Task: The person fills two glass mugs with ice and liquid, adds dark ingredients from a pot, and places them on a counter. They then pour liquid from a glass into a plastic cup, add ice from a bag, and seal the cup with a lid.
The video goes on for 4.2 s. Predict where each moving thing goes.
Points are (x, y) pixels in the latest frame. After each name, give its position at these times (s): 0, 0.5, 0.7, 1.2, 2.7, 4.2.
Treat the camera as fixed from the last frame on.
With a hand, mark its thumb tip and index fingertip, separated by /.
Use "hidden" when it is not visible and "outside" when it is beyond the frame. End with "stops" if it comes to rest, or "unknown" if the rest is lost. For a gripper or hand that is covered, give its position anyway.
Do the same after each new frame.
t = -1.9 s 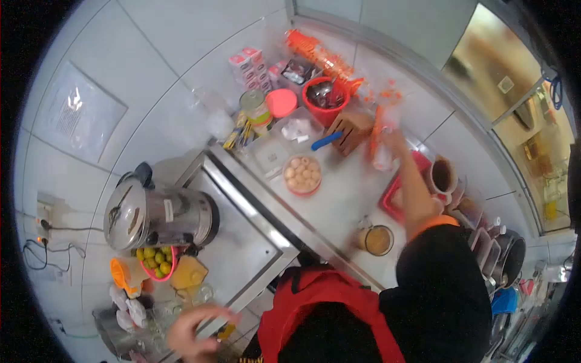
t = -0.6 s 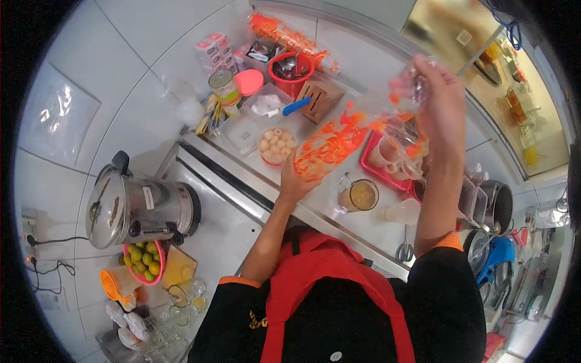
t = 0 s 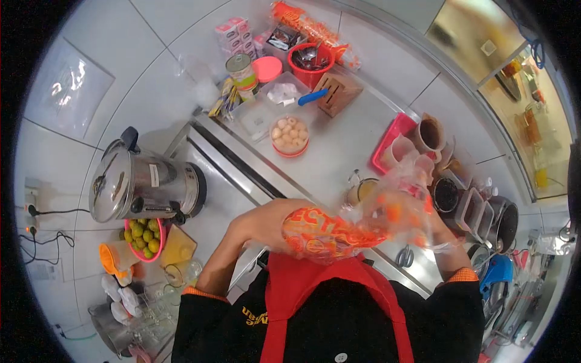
orange-printed plastic cup sleeve: (350, 229) (318, 257) (320, 252) (340, 258) (365, 264) (393, 270)
left hand: (301, 252)/(318, 208) (287, 283)/(297, 251) (288, 281)/(297, 254) (311, 284)/(317, 255) (321, 328)/(319, 283) (375, 308)/(362, 268)
right hand: (389, 209)/(373, 198) (331, 261)/(319, 250) (324, 264)/(311, 252) (340, 259)/(328, 245) (373, 274)/(355, 262) (390, 287)/(376, 278)

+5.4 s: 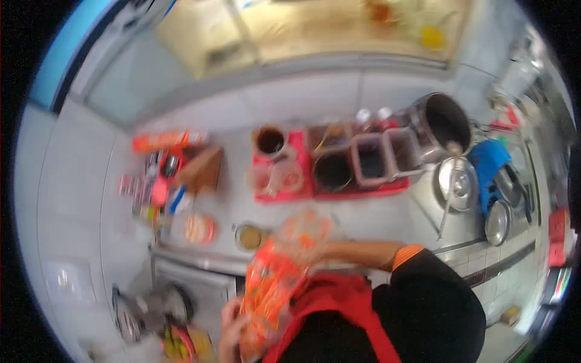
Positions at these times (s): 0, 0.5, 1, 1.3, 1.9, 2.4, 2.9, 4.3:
orange-printed plastic cup sleeve: (275, 277) (299, 284) (310, 285) (309, 277) (214, 239) (167, 91) (186, 130) (186, 137)
clear plastic cup: hidden hidden hidden hidden (363, 74) (389, 133) (269, 160) hidden
left hand: (250, 312)/(248, 302) (245, 303)/(244, 302) (253, 300)/(251, 300) (251, 306)/(247, 309) (169, 296)/(162, 285) (142, 126)/(137, 120) (158, 139)/(143, 140) (104, 250)/(109, 230)

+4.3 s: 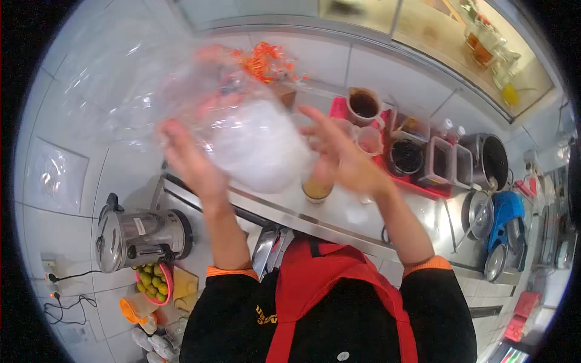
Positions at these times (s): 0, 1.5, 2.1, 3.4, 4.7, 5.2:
clear plastic cup: hidden (298, 133) (298, 133) (298, 133) (296, 131) (278, 167)
clear plastic bag of lids: (238, 132) (424, 259) (422, 259) (151, 145) (159, 133) (159, 133)
clear plastic lid: hidden hidden hidden (439, 231) (413, 233) (413, 233)
left hand: (167, 121)/(181, 101) (420, 274)/(416, 243) (416, 266)/(415, 238) (137, 153)/(139, 152) (307, 142)/(283, 120) (279, 178)/(273, 148)
right hand: (304, 155)/(307, 110) (443, 265)/(439, 242) (433, 264)/(434, 235) (448, 224)/(445, 212) (306, 198)/(327, 170) (310, 197)/(336, 166)

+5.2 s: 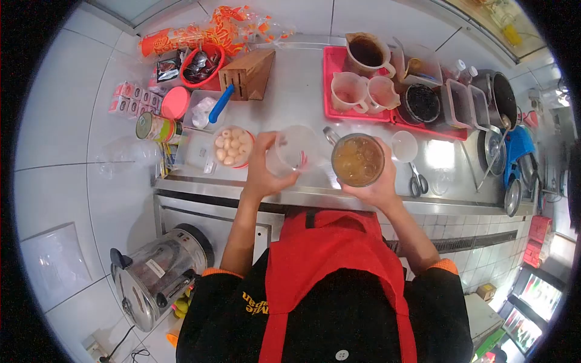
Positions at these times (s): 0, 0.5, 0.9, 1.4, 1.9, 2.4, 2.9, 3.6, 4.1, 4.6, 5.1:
clear plastic cup: (292, 152) (324, 174) (346, 171) (362, 163) (371, 152) (362, 153) (358, 167) (370, 170) (401, 178) (391, 177) (379, 172)
clear plastic lid: (441, 182) (441, 182) (441, 182) (441, 182) (441, 182) (441, 182) (441, 182) (454, 184) (451, 213) (391, 174) (379, 169)
glass mug: (358, 161) (372, 155) (403, 142) (431, 121) (462, 97) (430, 110) (462, 160) (447, 151) stops
left hand: (297, 165)/(280, 131) (329, 193)/(320, 144) (351, 195)/(338, 138) (368, 198)/(347, 126) (378, 196)/(352, 114) (373, 194)/(344, 115) (369, 179)/(352, 148) (386, 184)/(360, 158) (402, 212)/(395, 201) (380, 161)/(371, 154) (366, 156)/(366, 155)
right hand: (342, 179)/(367, 136) (385, 170)/(386, 118) (426, 157)/(409, 110) (454, 123)/(428, 89) (476, 107)/(448, 89) (446, 121)/(448, 60) (452, 166)/(481, 148) (443, 183)/(463, 161) (446, 230)/(460, 190) (389, 190)/(396, 149) (381, 184)/(385, 143)

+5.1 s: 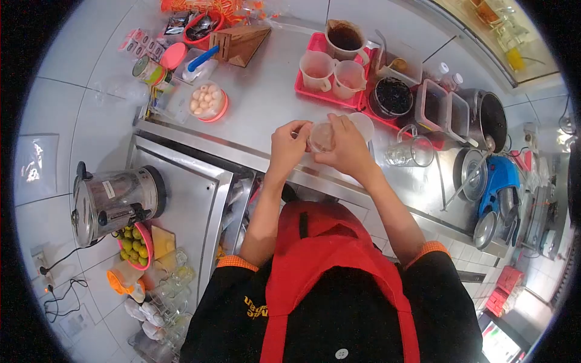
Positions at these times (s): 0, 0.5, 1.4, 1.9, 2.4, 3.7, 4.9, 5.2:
clear plastic cup: (320, 141) (319, 140) (326, 145) (330, 147) (335, 151) (330, 154) (328, 154) (315, 149)
clear plastic lid: (320, 137) (320, 137) (327, 141) (330, 143) (333, 147) (328, 147) (327, 149) (313, 145)
left hand: (309, 121)/(312, 123) (309, 123)/(314, 123) (333, 131)/(340, 115) (340, 136)/(336, 119) (338, 134)/(345, 124) (333, 127)/(332, 127) (339, 132)/(340, 131) (314, 120)/(309, 124)
right hand: (319, 152)/(332, 113) (318, 153)/(330, 115) (322, 157)/(322, 109) (341, 165)/(350, 145) (332, 162)/(344, 135) (332, 157)/(331, 163) (337, 138)/(331, 149) (333, 147)/(332, 144)

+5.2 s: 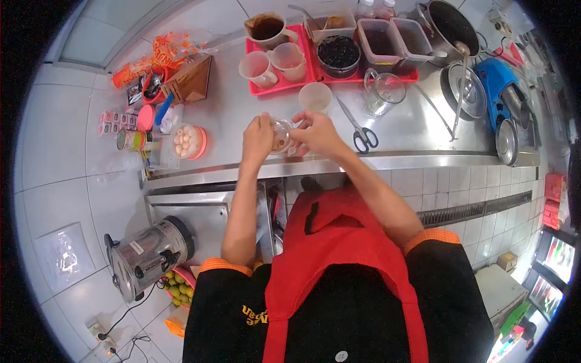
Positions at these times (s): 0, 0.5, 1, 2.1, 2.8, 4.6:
left hand: (267, 112)/(269, 118) (276, 109)/(278, 119) (270, 109)/(272, 118) (264, 105)/(274, 106) (257, 112)/(269, 111) unknown
right hand: (292, 127)/(293, 125) (293, 121)/(292, 119) (292, 133)/(292, 119) (292, 129)/(307, 123) (273, 152)/(282, 117) unknown

